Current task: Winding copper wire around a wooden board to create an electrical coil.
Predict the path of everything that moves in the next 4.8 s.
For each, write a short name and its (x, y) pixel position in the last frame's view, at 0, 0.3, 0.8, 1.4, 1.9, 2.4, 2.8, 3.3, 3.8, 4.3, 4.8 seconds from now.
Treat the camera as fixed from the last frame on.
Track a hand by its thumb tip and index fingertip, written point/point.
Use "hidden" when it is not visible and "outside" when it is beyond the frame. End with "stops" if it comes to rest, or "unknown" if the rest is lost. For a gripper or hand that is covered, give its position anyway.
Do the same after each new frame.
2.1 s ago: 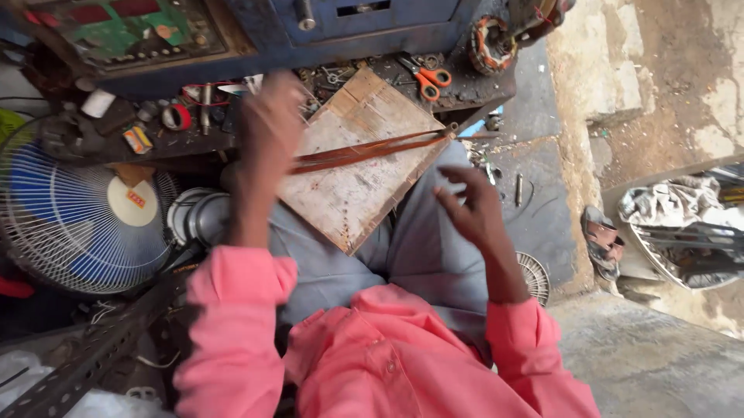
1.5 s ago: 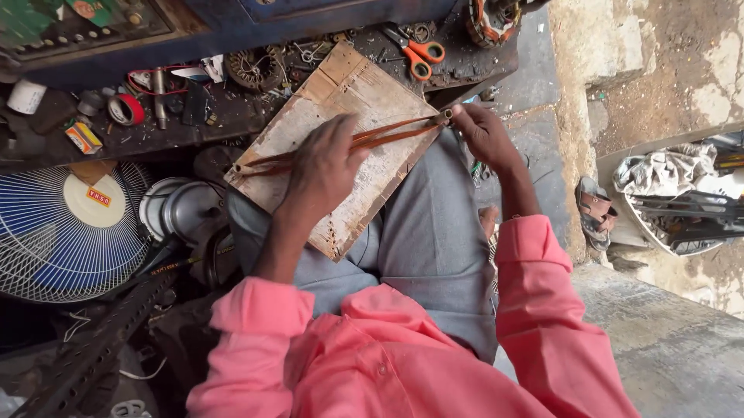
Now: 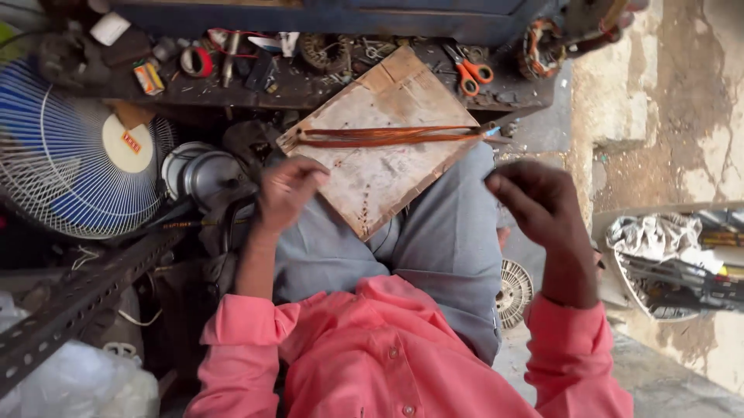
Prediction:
copper wire: (389, 136) (369, 140) (388, 135) (380, 132) (369, 137) (380, 135) (368, 137) (379, 133) (373, 132) (375, 127) (390, 129)
left hand: (328, 183)/(328, 179) (269, 135)/(268, 129) (255, 134)/(248, 105) (259, 130)/(254, 110) (343, 231)/(355, 221) (274, 122)/(270, 113) (379, 237)/(388, 222) (269, 122)/(266, 117) (284, 147)/(282, 145) (359, 184)/(365, 161) (299, 112)/(296, 109)
right hand: (491, 189)/(488, 188) (458, 86)/(458, 86) (487, 154)/(489, 152) (451, 189)/(448, 173) (432, 242)/(423, 235) (502, 107)/(508, 108) (425, 245)/(419, 239) (511, 127)/(515, 131) (479, 130)/(481, 134) (435, 204)/(429, 198) (499, 69)/(502, 73)

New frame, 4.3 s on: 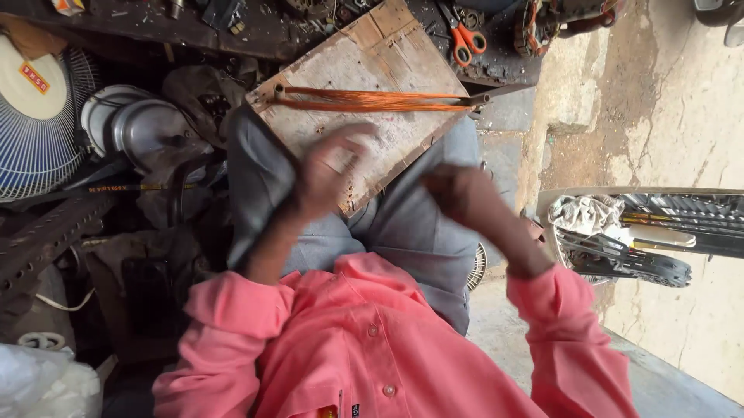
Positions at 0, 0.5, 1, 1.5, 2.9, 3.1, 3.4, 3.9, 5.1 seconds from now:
copper wire: (374, 101) (389, 106) (373, 106) (378, 107) (379, 105) (366, 105) (377, 105) (369, 110) (370, 108)
left hand: (359, 163)/(369, 139) (290, 73)/(288, 69) (379, 226)/(386, 209) (264, 86)/(262, 75) (267, 102)/(266, 97) (263, 85)/(255, 75) (403, 225)/(419, 203) (256, 87)/(254, 82) (427, 205)/(422, 203)
right hand: (430, 191)/(424, 183) (508, 55)/(508, 59) (444, 222)/(436, 222) (492, 127)/(493, 125) (497, 58)/(497, 56) (479, 93)/(482, 93) (428, 250)/(412, 242) (486, 92)/(495, 94) (526, 237)/(523, 235)

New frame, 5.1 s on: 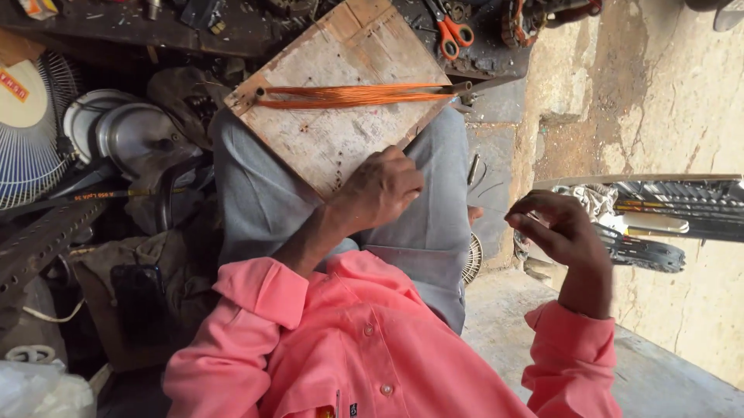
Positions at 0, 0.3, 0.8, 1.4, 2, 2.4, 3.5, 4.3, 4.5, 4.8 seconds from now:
left hand: (415, 193)/(410, 191) (390, 184)/(388, 174) (265, 105)/(263, 105) (220, 101)/(214, 93) (244, 108)/(242, 106) (287, 122)/(284, 117) (350, 216)/(351, 200) (326, 224)/(327, 203) (252, 94)/(248, 90) (275, 105)/(268, 97)
right hand: (515, 220)/(512, 219) (534, 219)/(531, 216) (476, 70)/(485, 71) (472, 88)/(473, 91) (492, 56)/(495, 64) (451, 156)/(445, 156) (470, 222)/(460, 221) (458, 201)/(452, 200) (481, 44)/(486, 47) (443, 163)/(440, 160)

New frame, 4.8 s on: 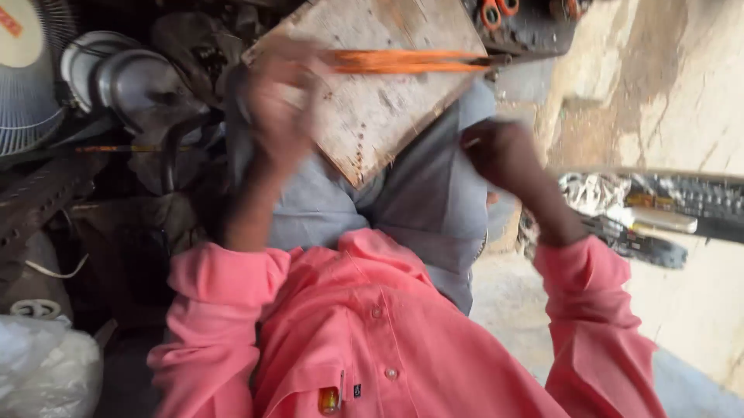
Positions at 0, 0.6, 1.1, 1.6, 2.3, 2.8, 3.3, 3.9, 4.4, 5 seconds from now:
copper wire: (395, 60) (379, 65) (391, 66) (361, 71) (372, 65) (381, 71) (388, 67) (380, 76) (379, 65) (388, 76)
left hand: (303, 62)/(297, 51) (253, 28)/(250, 19) (269, 72)/(263, 74) (398, 185)/(414, 155) (415, 185)/(434, 149) (254, 34)/(248, 29) (276, 68)/(271, 66) (367, 194)/(376, 185) (293, 63)/(289, 58) (283, 41)/(282, 38)
right hand: (467, 144)/(465, 141) (521, 59)/(530, 65) (526, 21)/(525, 25) (414, 237)/(401, 227) (420, 200)/(409, 187) (499, 95)/(505, 91) (510, 16)/(511, 19) (456, 198)/(447, 197) (471, 123)/(471, 120) (521, 2)/(518, 6)

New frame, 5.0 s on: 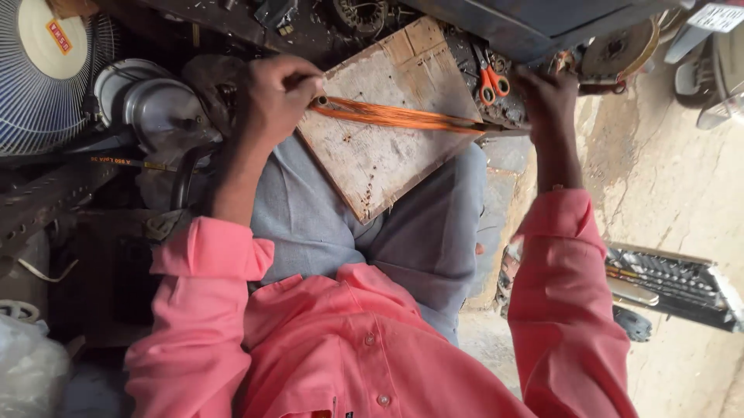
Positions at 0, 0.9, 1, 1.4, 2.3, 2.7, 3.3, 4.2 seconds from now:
copper wire: (400, 117) (393, 115) (396, 115) (406, 109) (405, 113) (389, 107) (395, 114) (398, 104)
left hand: (315, 75)/(315, 72) (305, 73)/(306, 70) (321, 98)/(322, 92) (325, 143)/(323, 136) (319, 80)/(314, 77) (400, 199)/(412, 181) (299, 80)/(297, 81) (331, 111)/(328, 102)
right hand: (516, 72)/(514, 75) (502, 114)/(506, 115) (477, 167)/(476, 164) (508, 123)/(502, 132) (510, 58)/(509, 61) (418, 235)/(407, 223) (495, 143)/(494, 145) (470, 167)/(468, 161)

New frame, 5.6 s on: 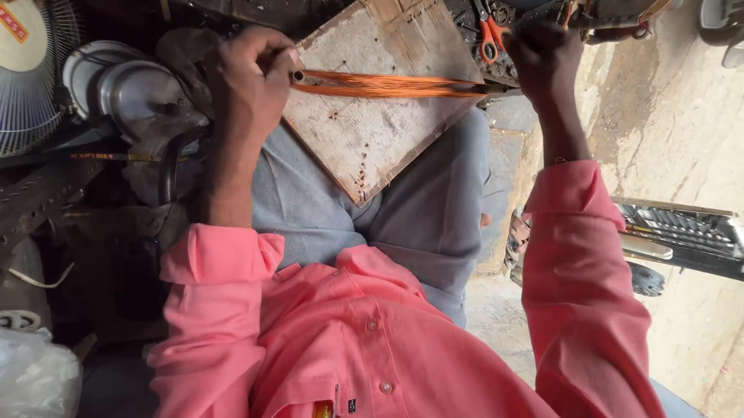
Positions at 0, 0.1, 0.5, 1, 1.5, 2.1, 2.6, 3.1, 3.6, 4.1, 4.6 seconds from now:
copper wire: (389, 85) (389, 86) (393, 82) (386, 85) (390, 86) (388, 85) (380, 87) (400, 85) (373, 79) (388, 79) (377, 73)
left hand: (287, 49)/(287, 48) (274, 47)/(273, 44) (380, 218)/(392, 200) (265, 56)/(262, 44) (266, 92)/(266, 89) (398, 215)/(410, 198) (264, 49)/(260, 45) (284, 72)/(280, 70) (418, 201)/(430, 179) (275, 68)/(271, 65) (387, 143)/(387, 120)
right hand: (508, 36)/(518, 44) (509, 81)/(516, 83) (460, 224)/(446, 224) (496, 112)/(498, 110) (493, 60)/(494, 70) (432, 252)/(418, 241) (492, 123)/(495, 125) (533, 48)/(531, 60) (413, 255)/(400, 242) (491, 75)/(494, 77) (429, 180)/(428, 173)

